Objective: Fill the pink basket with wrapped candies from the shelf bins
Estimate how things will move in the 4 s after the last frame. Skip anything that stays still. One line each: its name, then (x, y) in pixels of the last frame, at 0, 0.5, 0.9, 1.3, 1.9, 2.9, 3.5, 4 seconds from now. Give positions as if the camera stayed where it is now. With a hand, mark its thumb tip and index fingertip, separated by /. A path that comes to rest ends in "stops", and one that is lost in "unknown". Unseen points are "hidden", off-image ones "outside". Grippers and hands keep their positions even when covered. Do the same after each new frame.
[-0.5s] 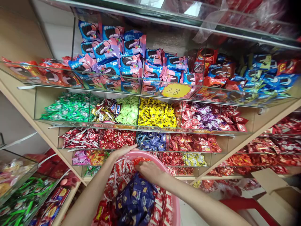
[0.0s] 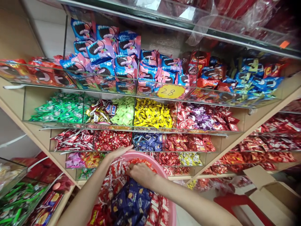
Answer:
right hand: (133, 173)/(132, 175) (137, 152)/(137, 154) (147, 145)/(149, 145) (147, 145)/(148, 146) (146, 143)/(146, 146) (135, 171)/(134, 172) (134, 174)/(133, 174) (149, 143)/(150, 145)

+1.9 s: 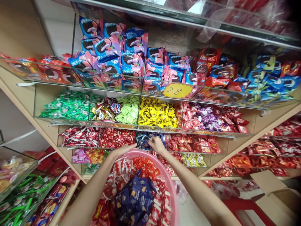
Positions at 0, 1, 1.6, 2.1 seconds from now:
right hand: (149, 142)/(149, 145) (139, 170)/(137, 170) (137, 172)/(136, 172) (152, 142)/(153, 144)

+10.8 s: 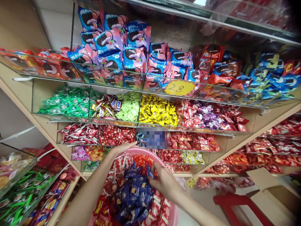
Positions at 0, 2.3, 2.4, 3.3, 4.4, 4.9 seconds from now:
right hand: (151, 177)/(153, 174) (161, 144)/(161, 146) (161, 145)/(160, 148) (132, 192)/(131, 194) (127, 191)/(127, 192) (154, 147)/(153, 149)

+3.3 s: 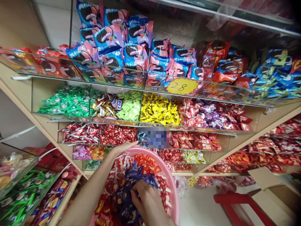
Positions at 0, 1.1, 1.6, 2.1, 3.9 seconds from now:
right hand: (134, 192)/(133, 194) (129, 191)/(129, 192) (155, 147)/(155, 148) (155, 145)/(157, 142) (137, 194)/(138, 189)

